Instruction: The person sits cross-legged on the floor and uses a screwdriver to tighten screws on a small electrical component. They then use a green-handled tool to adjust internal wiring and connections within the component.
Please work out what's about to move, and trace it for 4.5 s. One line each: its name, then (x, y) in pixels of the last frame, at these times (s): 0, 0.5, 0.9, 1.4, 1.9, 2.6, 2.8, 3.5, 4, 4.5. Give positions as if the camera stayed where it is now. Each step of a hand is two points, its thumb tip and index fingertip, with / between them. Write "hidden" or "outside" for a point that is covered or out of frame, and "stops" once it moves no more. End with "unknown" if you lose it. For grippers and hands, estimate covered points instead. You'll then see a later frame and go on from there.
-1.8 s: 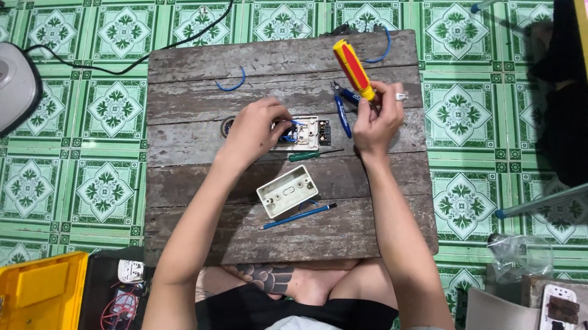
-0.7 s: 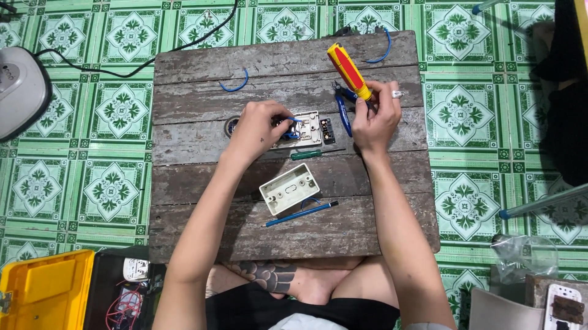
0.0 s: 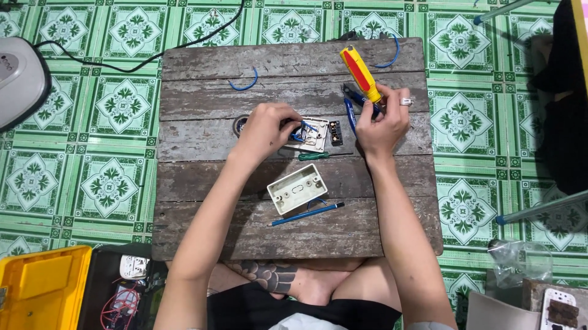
white socket faceplate with blue wires: (303, 134) (301, 134) (286, 115) (272, 139) (280, 136) (283, 137) (289, 140) stops
yellow and red screwdriver: (367, 86) (370, 87) (365, 95) (361, 95) (351, 99) stops
small green screwdriver: (320, 156) (320, 156) (320, 156) (320, 156) (316, 158) (368, 112) (350, 115) (336, 123) (335, 122) (331, 125)
left hand: (295, 125)/(299, 124) (294, 151)/(301, 115) (291, 132)/(275, 99) (285, 137)/(267, 117) (284, 126)/(273, 110) (289, 128)/(281, 113) (295, 131)/(287, 115) (293, 130)/(289, 116) stops
right hand: (368, 103)/(374, 89) (372, 103)/(381, 89) (374, 109)/(380, 98) (373, 108)/(381, 97) (316, 162)/(313, 157) (372, 108)/(393, 82) (345, 113)/(373, 93) (337, 119)/(364, 109) (337, 120)/(364, 110) (331, 126)/(351, 115)

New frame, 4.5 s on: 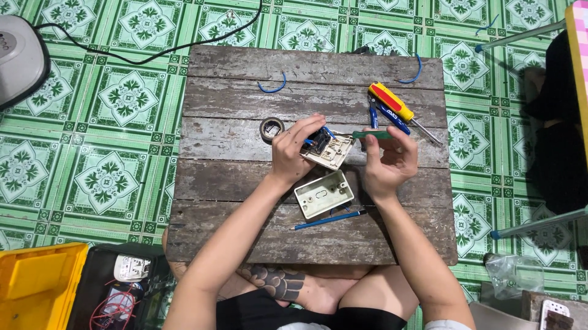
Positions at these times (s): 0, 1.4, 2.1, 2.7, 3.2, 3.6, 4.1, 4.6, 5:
right hand: (369, 136)/(391, 126) (379, 137)/(390, 121) (381, 138)/(385, 125) (375, 138)/(380, 126) (366, 139)/(379, 123) stops

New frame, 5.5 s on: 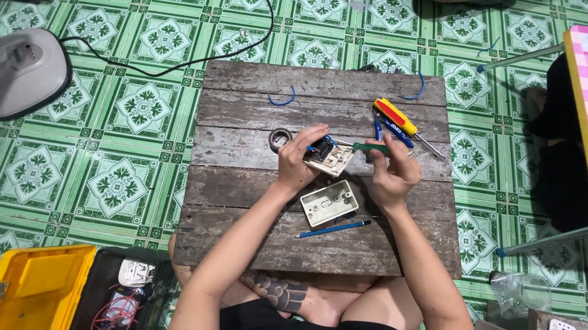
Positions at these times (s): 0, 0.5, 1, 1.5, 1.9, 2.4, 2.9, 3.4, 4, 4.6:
right hand: (372, 150)/(384, 134) (375, 149)/(391, 130) (377, 155)/(391, 141) (376, 153)/(388, 140) (374, 153)/(385, 138) (370, 153)/(383, 138) (373, 152)/(388, 134) (371, 153)/(385, 139) (370, 158)/(381, 148) (372, 156)/(381, 143)

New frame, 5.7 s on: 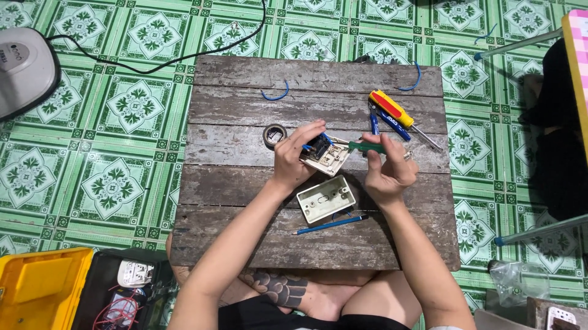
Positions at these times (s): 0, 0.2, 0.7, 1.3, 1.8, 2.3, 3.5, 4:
right hand: (369, 150)/(380, 134) (367, 151)/(379, 137) (366, 151)/(380, 138) (371, 157)/(386, 146) (369, 155)/(382, 147) (366, 156)/(382, 141) (370, 149)/(381, 132) (368, 153)/(379, 140)

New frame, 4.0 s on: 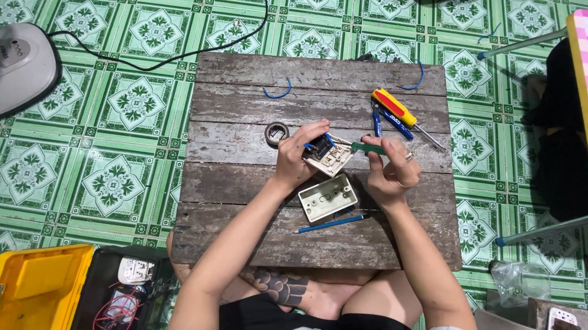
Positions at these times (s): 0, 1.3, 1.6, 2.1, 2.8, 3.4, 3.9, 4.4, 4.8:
white socket faceplate with blue wires: (328, 153) (327, 151) (327, 145) (333, 153) (332, 147) (329, 141) stops
small green screwdriver: (361, 147) (360, 144) (389, 136) (357, 148) (385, 122) (350, 150) (358, 152) (354, 157) (354, 159)
left hand: (334, 144)/(330, 128) (333, 142)/(331, 126) (317, 141)/(326, 123) (321, 163)/(333, 120) (330, 143)/(330, 142) (324, 135)/(328, 132) (322, 134)/(324, 139) stops
right hand: (369, 152)/(380, 140) (366, 146)/(376, 134) (401, 135)/(410, 110) (337, 165)/(349, 143) (380, 128)/(378, 110) (361, 153)/(353, 126) (352, 147)/(340, 140) (342, 152)/(341, 150) (340, 152)/(339, 150)

